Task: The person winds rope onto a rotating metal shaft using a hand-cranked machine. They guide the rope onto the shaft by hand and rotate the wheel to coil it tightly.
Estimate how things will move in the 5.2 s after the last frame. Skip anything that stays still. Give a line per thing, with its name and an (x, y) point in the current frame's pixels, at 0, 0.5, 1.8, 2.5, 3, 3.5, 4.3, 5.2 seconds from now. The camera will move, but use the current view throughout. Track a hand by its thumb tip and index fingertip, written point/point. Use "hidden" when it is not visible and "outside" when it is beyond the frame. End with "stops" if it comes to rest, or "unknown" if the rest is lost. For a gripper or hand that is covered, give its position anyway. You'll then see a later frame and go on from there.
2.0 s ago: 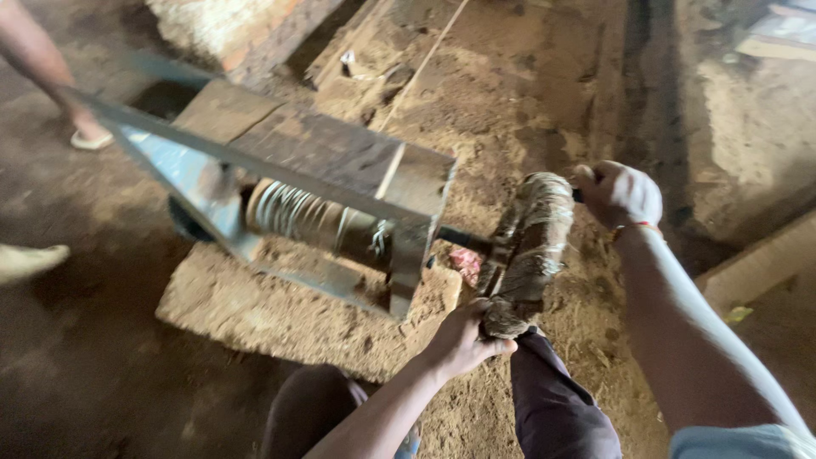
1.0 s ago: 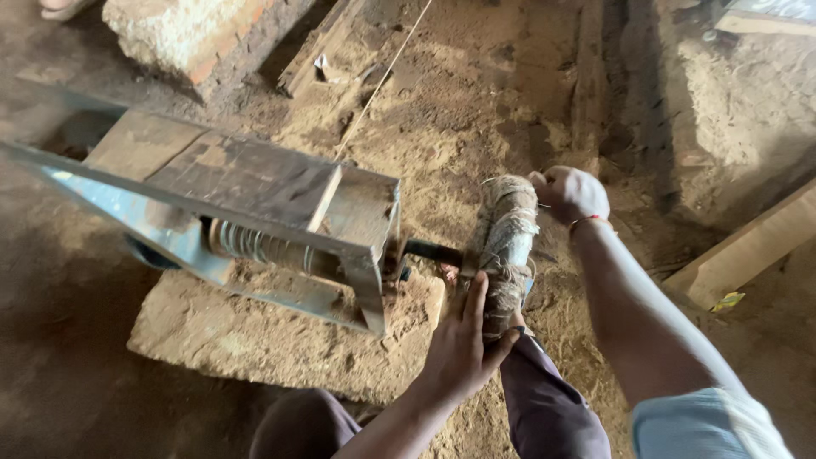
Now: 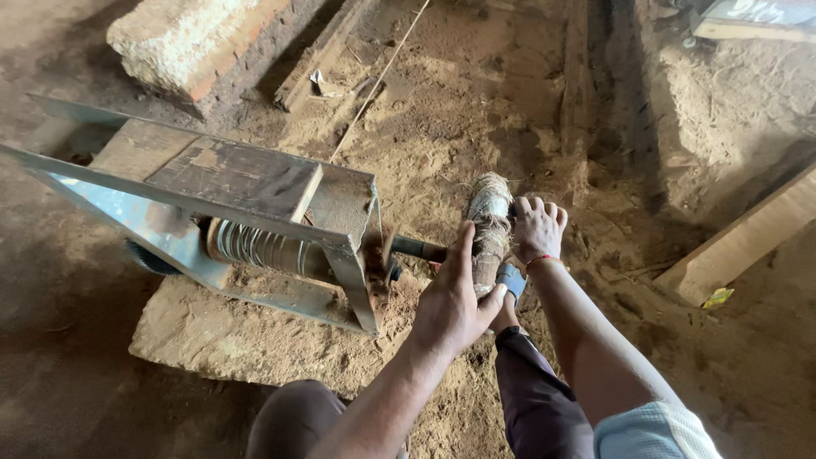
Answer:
rope-wrapped crank wheel: (487, 237) (479, 246) (468, 279) (464, 252) (449, 266) (442, 270) (460, 272) (478, 262)
left hand: (506, 285)/(461, 224) (499, 255)/(459, 194) (499, 216)/(481, 208) (472, 289)/(464, 237) (454, 240)/(459, 179) (472, 222)/(455, 181) (474, 217)/(468, 172) (451, 368)/(451, 324)
right hand: (522, 223)/(517, 204) (501, 234)/(507, 219) (488, 287)/(491, 267) (476, 286)/(480, 271) (459, 294)/(468, 283) (453, 299)/(465, 298) (468, 342)/(482, 337) (544, 195)/(556, 205)

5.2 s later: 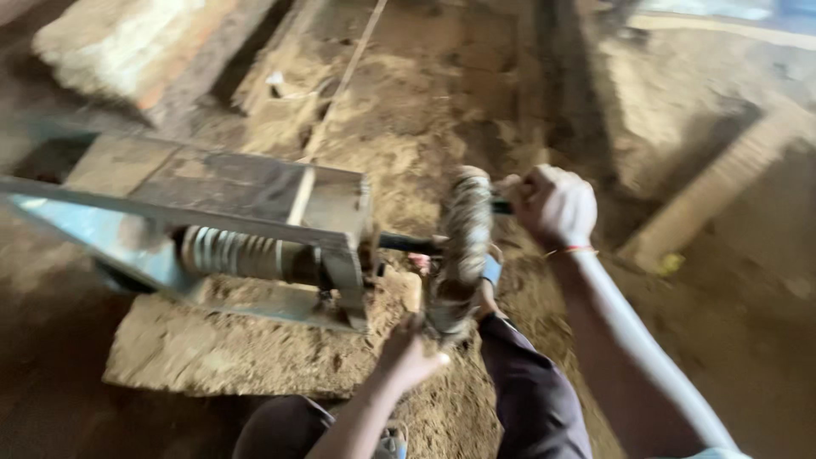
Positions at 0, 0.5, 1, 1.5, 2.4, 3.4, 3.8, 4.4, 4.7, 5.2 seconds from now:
rope-wrapped crank wheel: (462, 252) (461, 251) (448, 249) (469, 237) (445, 244) (458, 254) (444, 249) (435, 243) (445, 242) (459, 246)
left hand: (448, 357)/(442, 315) (465, 344)/(438, 285) (431, 362)/(402, 289) (470, 298)/(448, 266) (461, 333)/(433, 265) (468, 345)/(444, 295) (434, 352)/(412, 295) (442, 314)/(430, 286) (449, 323)/(451, 293) (459, 326)/(423, 269)
right hand: (516, 182)/(528, 191) (490, 213)/(493, 213) (474, 342)/(485, 332) (500, 181)/(511, 173) (467, 332)/(477, 323) (479, 216)/(487, 213) (456, 314)/(470, 307) (467, 304)/(474, 287) (475, 266)/(487, 251) (493, 181)/(501, 178)

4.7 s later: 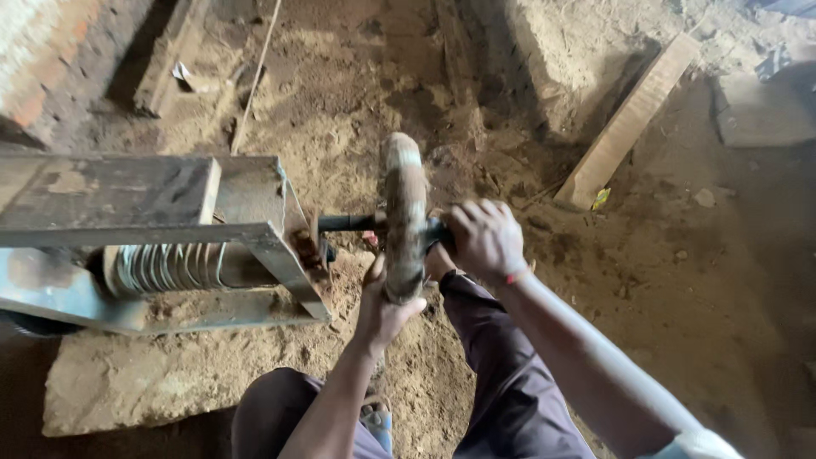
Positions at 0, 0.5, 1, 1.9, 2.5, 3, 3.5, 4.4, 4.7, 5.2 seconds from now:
rope-wrapped crank wheel: (404, 219) (422, 221) (411, 226) (407, 212) (435, 203) (436, 214) (412, 207) (430, 206) (433, 215) (408, 228)
left hand: (422, 300)/(419, 270) (431, 301)/(388, 251) (441, 292)/(416, 273) (431, 294)/(410, 252) (454, 299)/(410, 238) (454, 318)/(406, 254) (430, 292)/(412, 278) (447, 317)/(422, 272) (440, 327)/(394, 266) (423, 322)/(408, 288)
right hand: (438, 239)/(448, 222) (445, 150)/(452, 146) (426, 187)/(433, 179) (450, 255)/(459, 243) (458, 144)/(473, 137) (439, 233)/(437, 237) (441, 290)/(474, 277) (442, 124)/(460, 123) (414, 228)/(424, 225) (444, 307)/(465, 296)

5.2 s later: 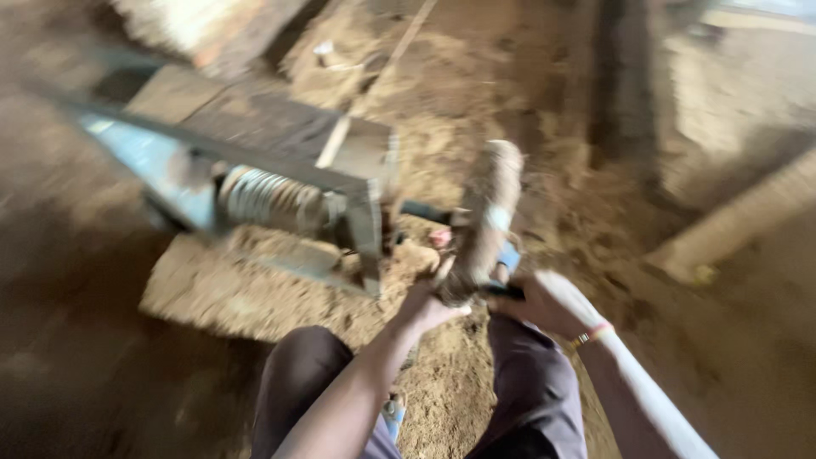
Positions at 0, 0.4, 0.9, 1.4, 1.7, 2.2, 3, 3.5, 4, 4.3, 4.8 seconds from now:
rope-wrapped crank wheel: (485, 223) (491, 202) (489, 229) (473, 228) (481, 219) (500, 202) (482, 220) (483, 207) (501, 198) (489, 231) (474, 226)
left hand: (469, 312)/(465, 278) (488, 260)/(478, 228) (474, 318)/(460, 268) (448, 323)/(442, 270) (473, 304)/(460, 247) (502, 258)/(490, 240) (448, 319)/(432, 262) (476, 289)/(458, 234) (500, 254)/(487, 216) (489, 300)/(459, 248) (459, 314)/(440, 249)
right hand: (496, 304)/(518, 302) (535, 169)/(556, 181) (526, 175)/(527, 175) (483, 287)/(479, 279) (495, 295)/(508, 287) (539, 164)/(569, 173) (489, 277)/(492, 279) (503, 270)/(516, 263) (540, 141)/(566, 154) (531, 155)/(548, 170) (486, 273)/(489, 280)

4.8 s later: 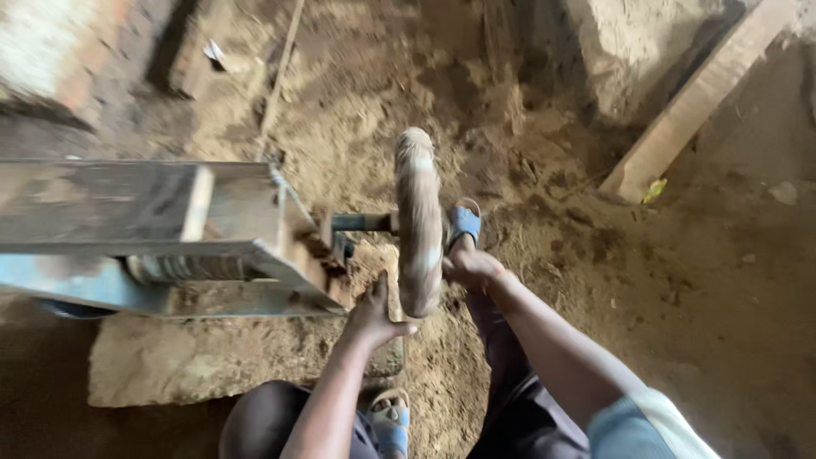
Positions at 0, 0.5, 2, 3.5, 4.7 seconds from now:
rope-wrapped crank wheel: (417, 223) (408, 229) (401, 229) (394, 244) (397, 232)
left hand: (420, 335)/(382, 266) (429, 311)/(417, 286) (423, 311)/(406, 272) (410, 330)/(399, 299) (415, 320)/(373, 278)
right hand: (443, 270)/(449, 274) (441, 309)/(458, 298) (435, 309)/(451, 293) (431, 318)/(447, 305) (424, 276)/(439, 284)

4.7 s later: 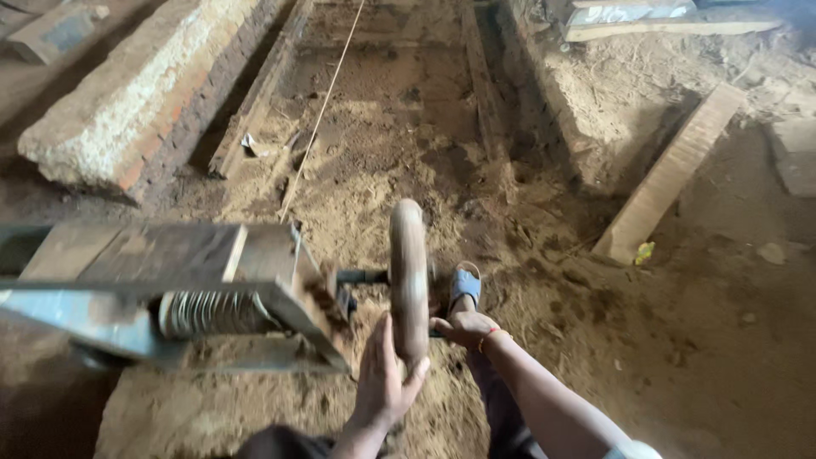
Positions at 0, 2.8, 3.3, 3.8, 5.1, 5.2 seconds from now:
rope-wrapped crank wheel: (408, 280) (433, 234) (436, 249) (436, 236) (457, 232) (458, 235)
left hand: (423, 361)/(384, 318) (436, 302)/(411, 275) (439, 215)/(424, 178) (463, 328)/(444, 288) (461, 298)/(420, 268) (458, 315)/(421, 279)
right hand: (434, 325)/(449, 334) (459, 304)/(471, 306) (452, 233)/(473, 243) unknown

